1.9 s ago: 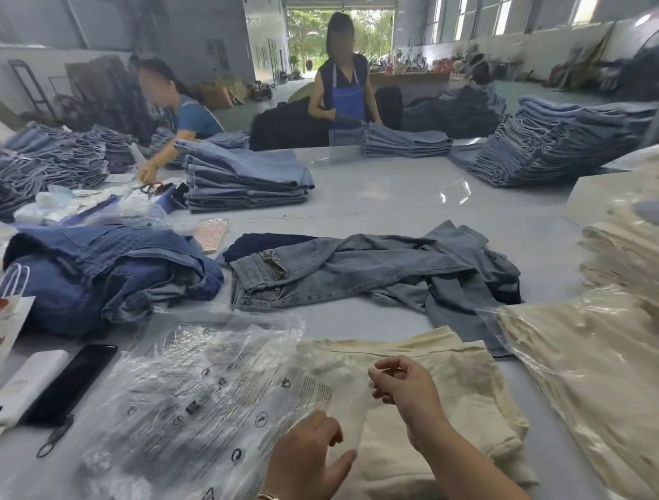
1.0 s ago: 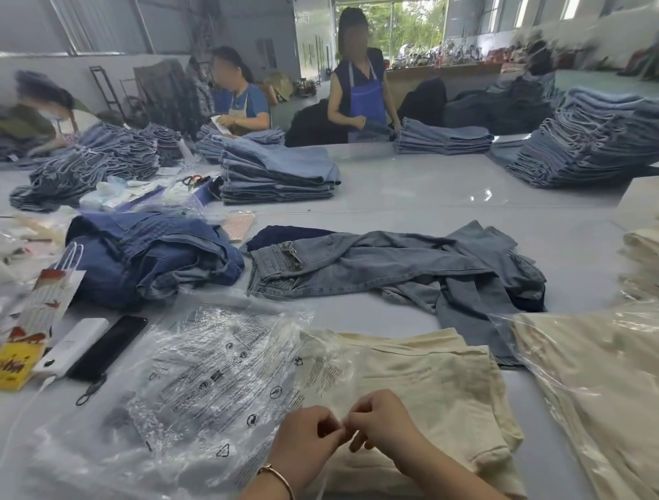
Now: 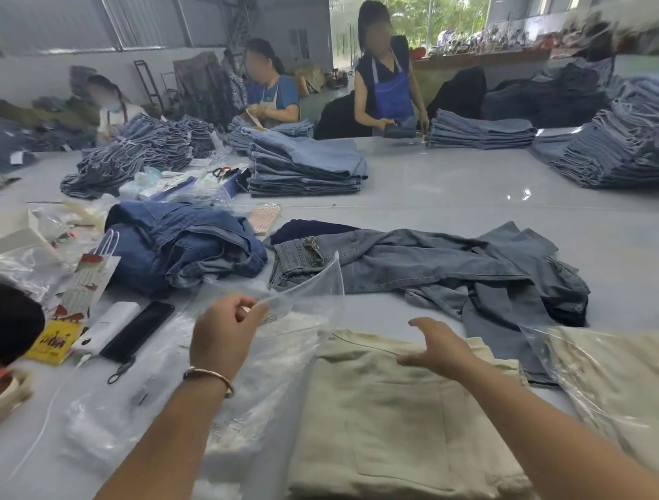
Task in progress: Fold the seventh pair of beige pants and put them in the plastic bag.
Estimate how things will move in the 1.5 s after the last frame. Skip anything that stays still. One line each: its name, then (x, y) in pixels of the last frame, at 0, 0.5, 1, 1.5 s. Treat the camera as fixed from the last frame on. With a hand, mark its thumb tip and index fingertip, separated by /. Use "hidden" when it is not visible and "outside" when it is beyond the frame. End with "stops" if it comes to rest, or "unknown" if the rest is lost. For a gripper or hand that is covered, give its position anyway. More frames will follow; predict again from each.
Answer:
beige pants: (407, 418) (412, 388) (405, 435) (425, 378)
clear printed plastic bag: (242, 371) (240, 367) (220, 378) (213, 377)
left hand: (266, 300)/(258, 309) (327, 395)/(318, 405) (311, 395)/(306, 408) (271, 413)/(278, 401)
right hand: (395, 358)/(411, 321) (405, 385)/(408, 359) (403, 474)/(370, 411) (434, 387)/(427, 348)

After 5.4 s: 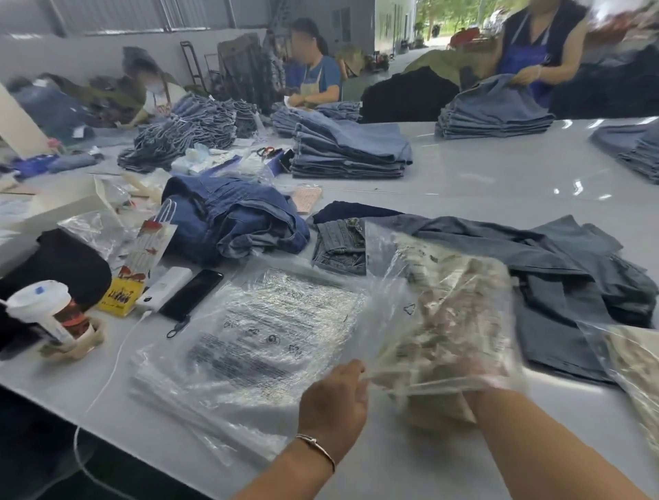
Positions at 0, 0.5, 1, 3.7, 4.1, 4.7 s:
beige pants: hidden (430, 341) (422, 343) (435, 311) (434, 319) (449, 363)
clear printed plastic bag: (441, 314) (428, 334) (421, 340) (420, 323) (419, 329) (431, 360)
left hand: (363, 375)/(366, 364) (340, 409)/(359, 371) (338, 425)/(369, 363) unknown

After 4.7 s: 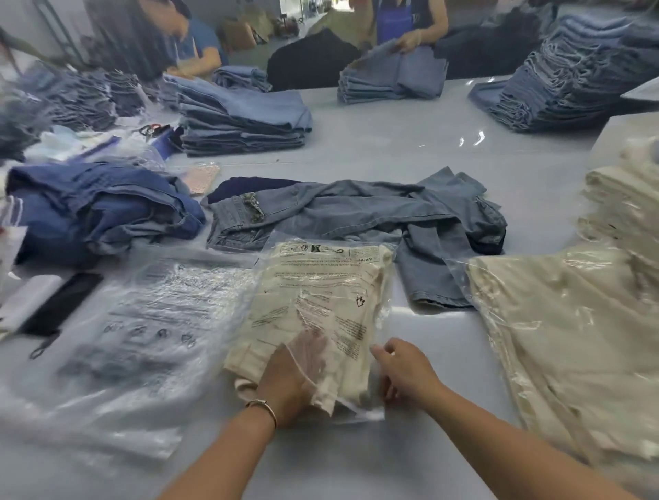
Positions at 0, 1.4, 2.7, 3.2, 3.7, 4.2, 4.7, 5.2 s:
beige pants: (314, 320) (293, 319) (287, 340) (287, 340) (284, 356) (526, 265) (630, 329) (537, 322)
clear printed plastic bag: (314, 320) (308, 323) (308, 331) (309, 352) (299, 352) (502, 259) (594, 329) (535, 319)
left hand: (321, 355)/(323, 338) (289, 402)/(296, 366) (205, 396)/(200, 414) (221, 376)/(209, 403) (260, 377)/(271, 379) (473, 326)/(461, 318) (527, 365)/(518, 368) (273, 346)/(280, 350)
right hand: (372, 343)/(381, 363) (386, 425)/(386, 423) (422, 429)/(415, 399) (392, 391)/(415, 408) (339, 394)/(352, 389) (602, 313)/(621, 278) (559, 340)/(557, 310) (451, 296)/(449, 280)

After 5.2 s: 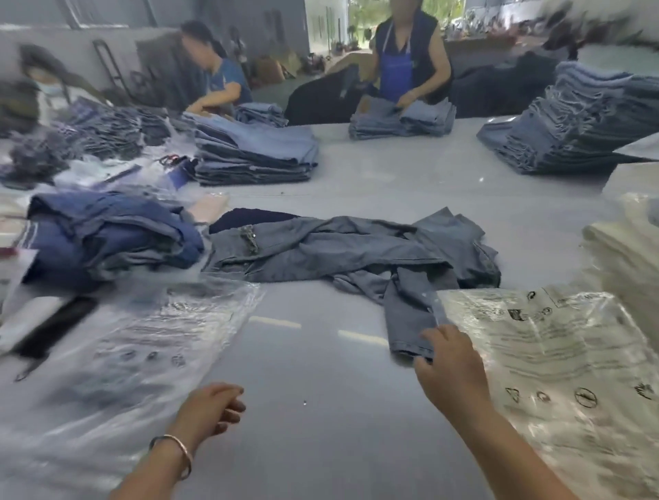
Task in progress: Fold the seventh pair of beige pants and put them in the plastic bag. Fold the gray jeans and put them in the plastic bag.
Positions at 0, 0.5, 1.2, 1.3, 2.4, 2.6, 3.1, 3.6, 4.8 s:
gray jeans: (355, 250) (355, 250) (336, 248) (334, 247) (184, 241) (176, 277) (244, 320) (262, 327) (244, 334)
left hand: (237, 391)/(244, 396) (189, 314)/(197, 311) (211, 263)/(216, 259) (211, 259)/(213, 254) outside outside (91, 388)/(77, 374) (139, 385)/(145, 373) (167, 414)/(183, 415)
right hand: (422, 353)/(422, 334) (280, 284)/(284, 256) (277, 229)/(272, 227) (280, 200)/(278, 203) unknown

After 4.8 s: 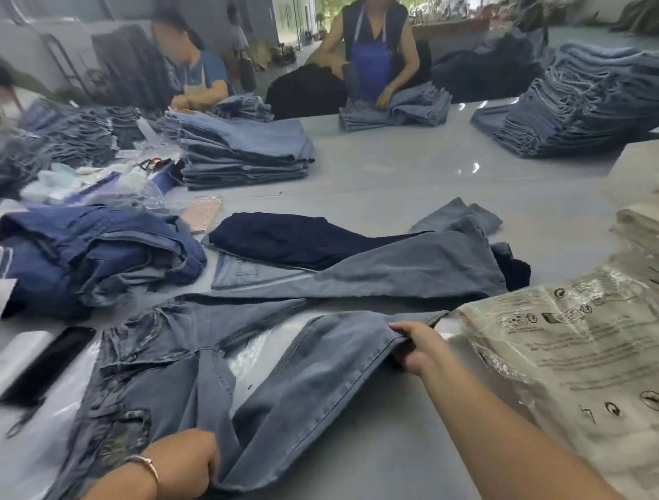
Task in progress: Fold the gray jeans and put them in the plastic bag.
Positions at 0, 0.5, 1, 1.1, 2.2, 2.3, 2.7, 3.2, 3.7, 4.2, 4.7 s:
gray jeans: (278, 356) (323, 370) (343, 361) (347, 359) (345, 354) (335, 353) (353, 313) (358, 338) (331, 349) (301, 347) (281, 340)
left hand: (209, 461)/(224, 457) (293, 425)/(332, 400) (373, 441)/(379, 376) (374, 410)/(376, 369) (293, 243)/(294, 245) (286, 223)/(285, 227) (316, 238)/(311, 245) (331, 317)/(325, 299) (218, 346)/(214, 331) (148, 321)/(150, 314) (163, 308)/(151, 295)
right hand: (385, 326)/(384, 322) (619, 367)/(640, 354) (536, 305)/(559, 277) (494, 283)/(503, 261) (490, 206)/(476, 204) (511, 178)/(491, 168) (538, 147)/(537, 149) (433, 312)/(437, 289) (377, 326)/(373, 303) (271, 306)/(272, 279) (296, 285)/(292, 283)

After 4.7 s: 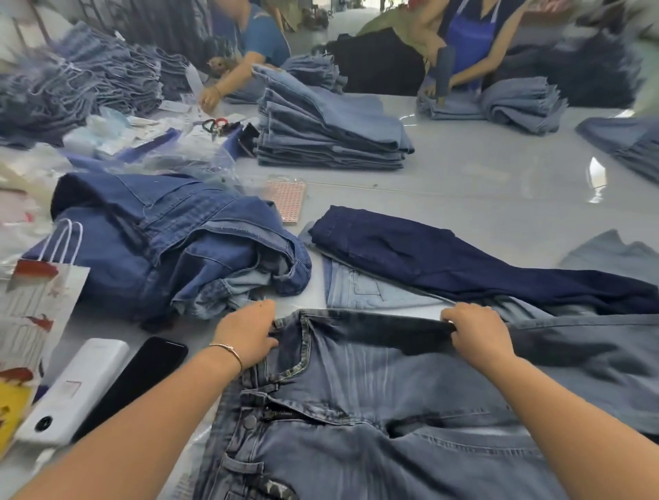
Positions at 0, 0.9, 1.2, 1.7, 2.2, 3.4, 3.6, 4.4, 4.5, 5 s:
gray jeans: (463, 412) outside outside (596, 490) outside outside (572, 495) (608, 473) (612, 468) (619, 459)
left hand: (281, 333)/(269, 315) (203, 476)/(239, 450) (328, 415)/(335, 395) outside/(634, 470) outside (515, 418)/(508, 394) (493, 413)/(483, 390) (442, 370)/(421, 388) (441, 368)/(424, 387) (574, 432)/(490, 366)
right hand: (461, 329)/(448, 323) outside outside outside outside outside outside outside outside outside

